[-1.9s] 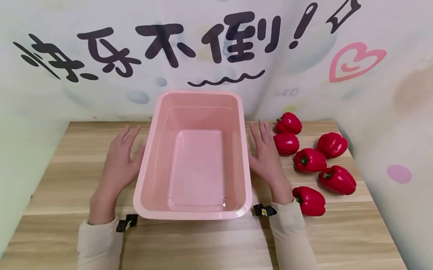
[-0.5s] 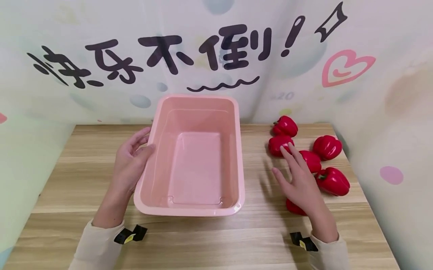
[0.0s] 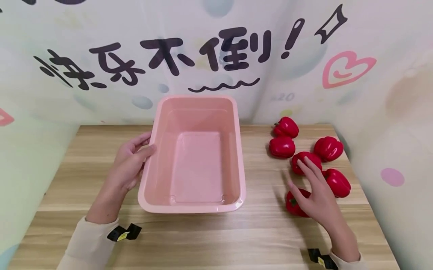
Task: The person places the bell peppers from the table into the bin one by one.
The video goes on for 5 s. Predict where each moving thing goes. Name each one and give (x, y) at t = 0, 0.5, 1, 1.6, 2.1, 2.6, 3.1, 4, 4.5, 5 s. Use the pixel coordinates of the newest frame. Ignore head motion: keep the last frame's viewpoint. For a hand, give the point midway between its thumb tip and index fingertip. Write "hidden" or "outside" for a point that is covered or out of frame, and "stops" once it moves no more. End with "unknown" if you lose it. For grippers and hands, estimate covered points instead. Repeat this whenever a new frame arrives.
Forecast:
red bell pepper: (299, 202) (299, 202) (299, 202) (299, 202) (299, 202) (299, 201) (296, 198) (292, 182) (288, 166) (284, 151)
right hand: (292, 173) (300, 186) (303, 199) (313, 208) (302, 201) (294, 196) (288, 193) (283, 176) (281, 161) (276, 148)

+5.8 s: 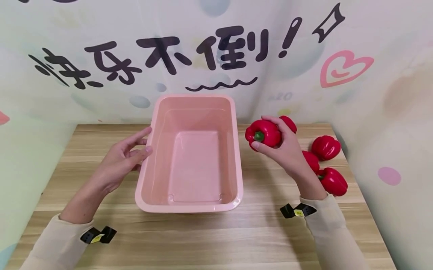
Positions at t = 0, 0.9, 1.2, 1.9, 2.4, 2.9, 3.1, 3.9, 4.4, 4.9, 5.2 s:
red bell pepper: (264, 134) (237, 119) (231, 117) (215, 115) (205, 119) (198, 127) (196, 130) (190, 140) stops
right hand: (257, 130) (229, 116) (223, 113) (206, 115) (195, 122) (192, 130) (188, 133) (191, 129) (205, 132) (219, 135) (227, 135)

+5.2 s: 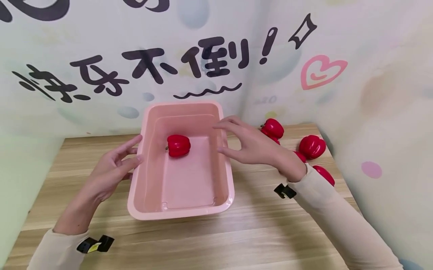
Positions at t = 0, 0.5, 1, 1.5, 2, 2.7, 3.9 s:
right hand: (215, 139) (233, 142) (255, 148) (276, 158) (293, 167) (302, 182) (326, 196)

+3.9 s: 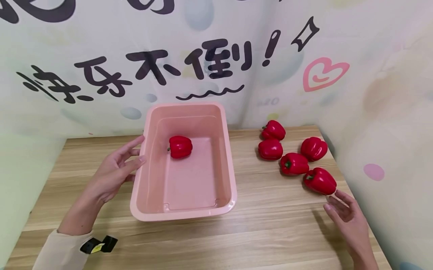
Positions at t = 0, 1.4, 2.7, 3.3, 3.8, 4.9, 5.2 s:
red bell pepper: (321, 181) (318, 178) (327, 176) (326, 170) (323, 164) (295, 143) (283, 132)
right hand: (328, 198) (313, 173) (321, 169) (322, 163) (315, 155) (287, 134) (277, 125)

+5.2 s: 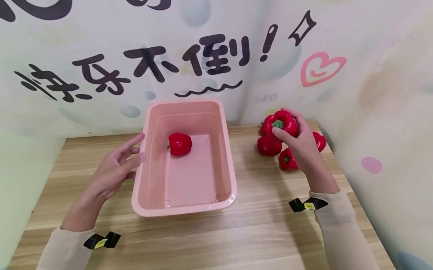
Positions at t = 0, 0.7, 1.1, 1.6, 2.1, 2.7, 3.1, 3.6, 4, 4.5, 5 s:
red bell pepper: (281, 126) (255, 117) (244, 111) (231, 110) (219, 106) (202, 109) (188, 118) (181, 136) (179, 139) (208, 189) (208, 189)
right hand: (276, 120) (249, 111) (239, 106) (224, 105) (211, 102) (190, 110) (178, 122) (175, 138) (169, 136) (171, 138) (185, 140)

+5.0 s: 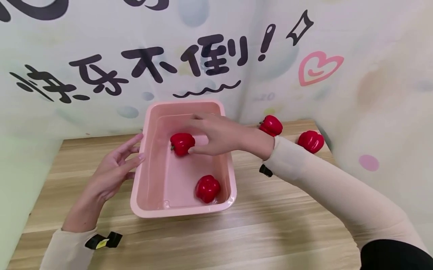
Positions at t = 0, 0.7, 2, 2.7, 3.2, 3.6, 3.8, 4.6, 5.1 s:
right hand: (183, 140) (212, 137) (249, 140) (264, 149) (281, 159) (286, 167) (292, 171) (303, 170) (296, 161)

